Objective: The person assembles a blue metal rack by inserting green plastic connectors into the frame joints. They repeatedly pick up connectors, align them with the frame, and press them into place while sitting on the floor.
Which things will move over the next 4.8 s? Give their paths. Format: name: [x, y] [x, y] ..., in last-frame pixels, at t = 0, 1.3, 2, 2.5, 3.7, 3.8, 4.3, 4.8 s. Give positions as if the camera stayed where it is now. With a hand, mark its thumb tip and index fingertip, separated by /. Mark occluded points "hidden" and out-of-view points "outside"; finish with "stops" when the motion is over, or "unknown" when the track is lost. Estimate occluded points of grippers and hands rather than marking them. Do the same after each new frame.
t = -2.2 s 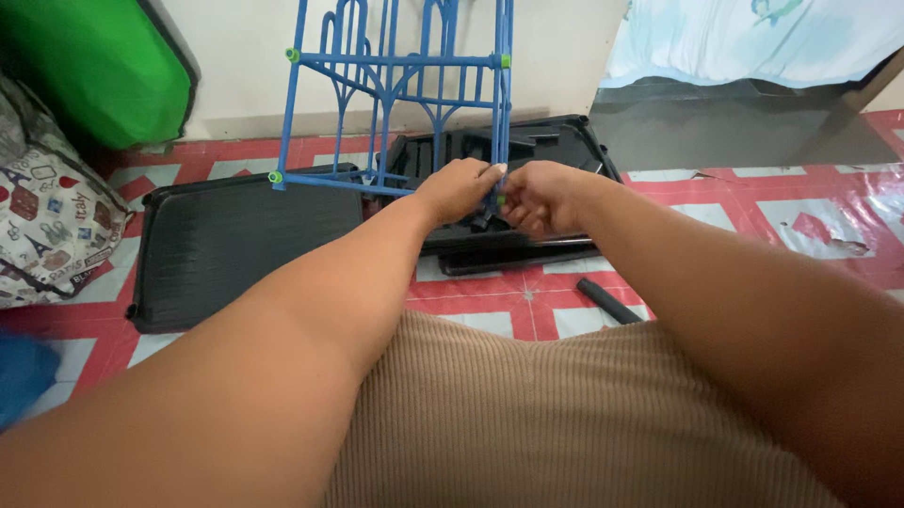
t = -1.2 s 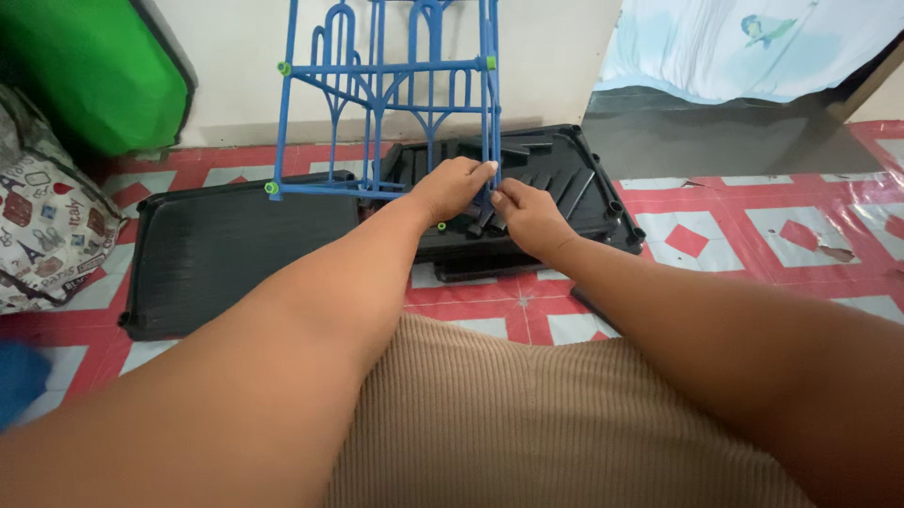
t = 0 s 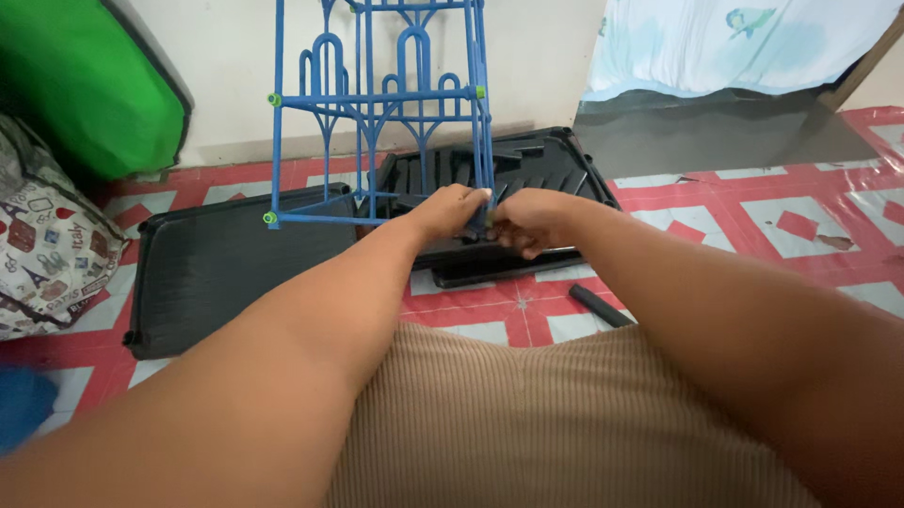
blue rack frame: [381, 113] [357, 118] [346, 144] [367, 146] [379, 150] [364, 157] [373, 163] [413, 157]
green plastic connector: hidden [432, 216] [444, 223] [466, 248] hidden hidden hidden hidden
green plastic connector: [438, 236] [438, 236] hidden hidden [505, 162] [499, 163] [498, 164] hidden
left hand: [488, 192]/[478, 218] [413, 120]/[426, 155] [404, 123]/[426, 159] [434, 139]/[447, 192] [331, 49]/[334, 66] [231, 45]/[258, 76] [192, 78]/[190, 93] [257, 96]/[285, 118]
right hand: [488, 214]/[496, 237] [488, 236]/[484, 239] [445, 245]/[442, 245] [482, 245]/[477, 245] [492, 181]/[496, 190] [488, 181]/[493, 189] [490, 183]/[494, 190] [519, 196]/[526, 203]

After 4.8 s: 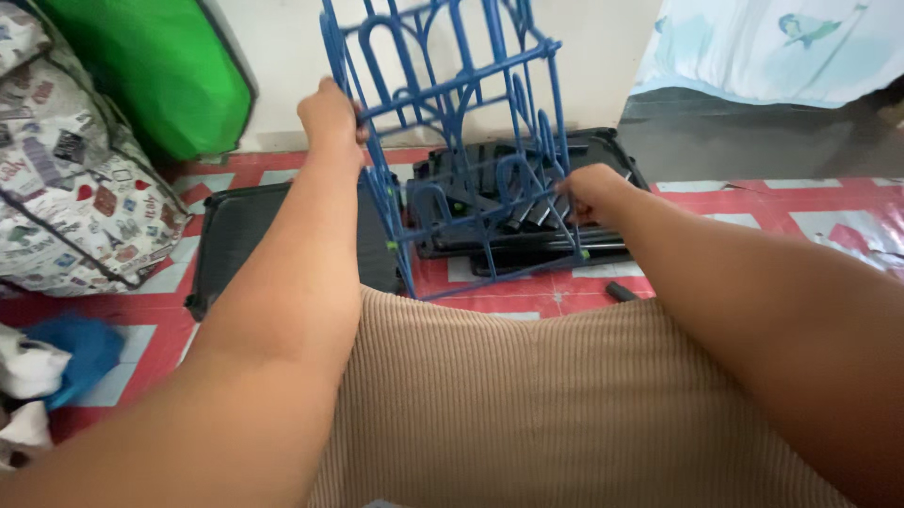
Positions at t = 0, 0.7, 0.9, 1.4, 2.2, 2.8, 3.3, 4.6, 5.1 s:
blue rack frame: [459, 141] [535, 146] [536, 146] [551, 148] [552, 139] [568, 141] [557, 138] [557, 121] [564, 134]
green plastic connector: hidden hidden hidden hidden [541, 136] [580, 142] [571, 152] [541, 157] [554, 170]
left hand: [327, 77]/[349, 98] [447, 69]/[454, 72] [455, 65]/[458, 77] [492, 84]/[499, 97] [509, 95]/[515, 106] [554, 111]/[566, 124] [545, 119]/[554, 125] [530, 126]/[537, 148] [543, 138]/[542, 156]
right hand: [557, 186]/[564, 193] [634, 206]/[638, 210] [619, 173]/[627, 182] [524, 155]/[538, 162] [530, 144]/[543, 132] [574, 145]/[586, 147] [569, 157]/[581, 160] [539, 162]/[559, 186] [559, 160]/[551, 181]

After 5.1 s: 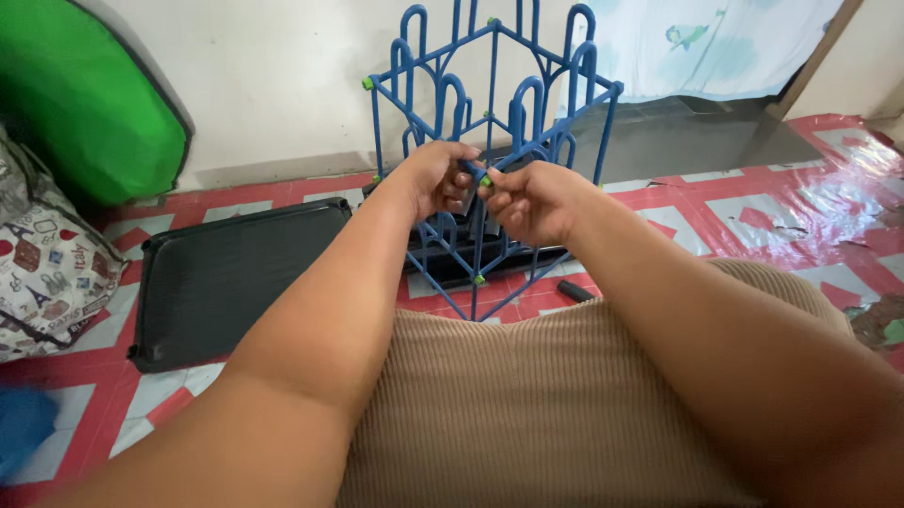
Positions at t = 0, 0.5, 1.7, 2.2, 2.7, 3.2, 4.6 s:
blue rack frame: [492, 144] [492, 144] [490, 144] [488, 142] [489, 143] [492, 141] [447, 150]
green plastic connector: [484, 181] [486, 184] hidden [473, 180] [471, 177] hidden [330, 136]
left hand: [473, 150]/[473, 167] [476, 154]/[470, 168] [469, 164]/[450, 174] [467, 157]/[447, 171] [467, 158]/[449, 173] [464, 156]/[448, 171] [340, 97]/[351, 110]
right hand: [489, 170]/[484, 190] [489, 168]/[483, 194] [479, 179]/[478, 212] [469, 183]/[484, 195] [473, 178]/[479, 199] [467, 178]/[468, 205] [564, 140]/[552, 148]

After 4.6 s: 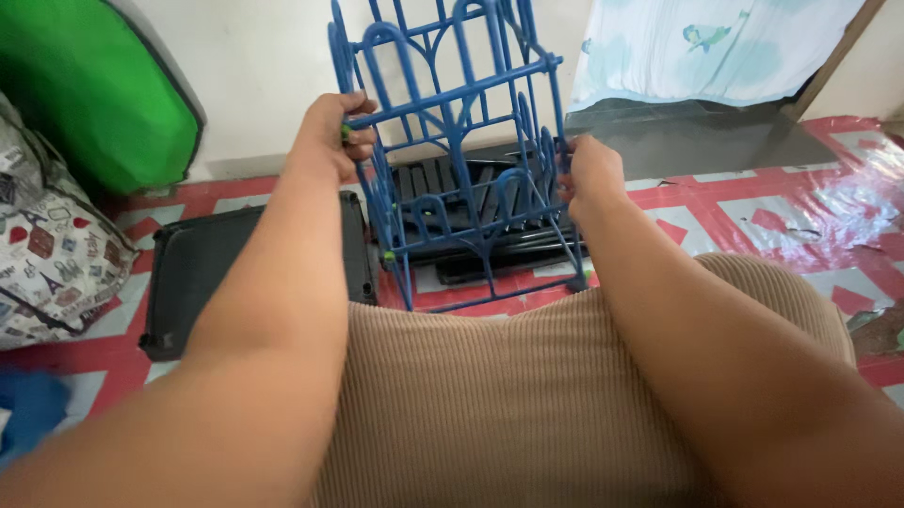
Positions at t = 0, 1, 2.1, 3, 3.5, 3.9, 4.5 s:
blue rack frame: [459, 148] [392, 175] [392, 174] [358, 173] [316, 171] [342, 153] [338, 146]
green plastic connector: [346, 131] hidden [269, 193] [195, 168] [132, 125] [181, 94] [192, 110]
left hand: [358, 94]/[367, 106] [278, 147]/[285, 154] [408, 158]/[420, 178] [307, 158]/[311, 158] [252, 125]/[250, 127] [278, 100]/[277, 112] [297, 127]/[294, 138]
right hand: [574, 143]/[562, 150] [463, 158]/[451, 164] [455, 162]/[448, 170] [481, 196]/[482, 199] [449, 212]/[446, 216] [430, 227]/[431, 226] [416, 219]/[421, 217]

